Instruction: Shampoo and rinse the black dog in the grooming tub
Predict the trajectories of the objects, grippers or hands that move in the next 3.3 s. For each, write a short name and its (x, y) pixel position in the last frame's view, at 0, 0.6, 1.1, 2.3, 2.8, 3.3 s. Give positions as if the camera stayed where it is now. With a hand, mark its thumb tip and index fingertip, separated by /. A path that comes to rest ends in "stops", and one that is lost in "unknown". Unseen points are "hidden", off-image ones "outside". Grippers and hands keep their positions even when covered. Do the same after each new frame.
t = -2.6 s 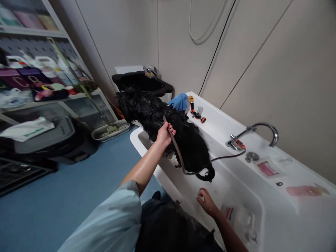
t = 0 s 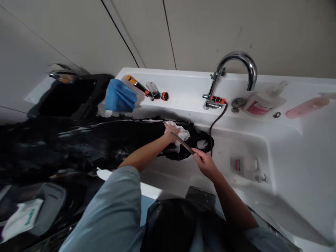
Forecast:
grey-brown water hose: (192, 151) (187, 164) hidden (131, 173) (126, 155) (165, 191)
right hand: (193, 154)/(187, 150) (187, 167)/(180, 162) unknown

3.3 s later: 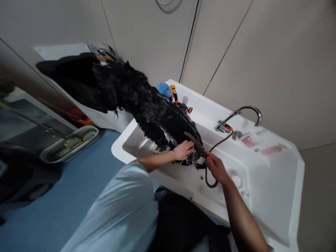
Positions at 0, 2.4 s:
grey-brown water hose: (206, 167) (191, 155)
right hand: (206, 156)/(199, 152) (191, 158)/(186, 154)

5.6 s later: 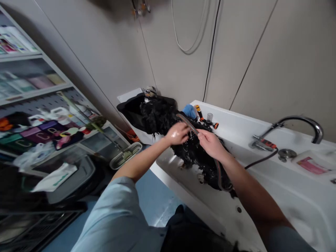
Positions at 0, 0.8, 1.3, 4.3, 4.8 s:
grey-brown water hose: (217, 162) (199, 164) (220, 188) hidden (271, 191)
left hand: (186, 133)/(189, 126) (178, 121)/(175, 115) (211, 138)/(214, 141) (200, 136)/(193, 126) (198, 137)/(191, 128)
right hand: (195, 132)/(190, 132) (181, 130)/(177, 132) (211, 153)/(210, 145) unknown

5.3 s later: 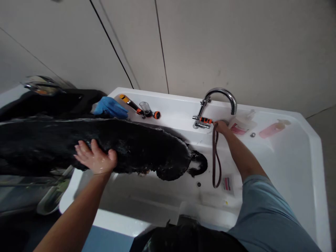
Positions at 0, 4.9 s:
grey-brown water hose: (215, 167) (167, 193)
left hand: (113, 149)/(93, 142) (103, 179)/(102, 169)
right hand: (214, 124)/(212, 127) (164, 153)/(166, 145)

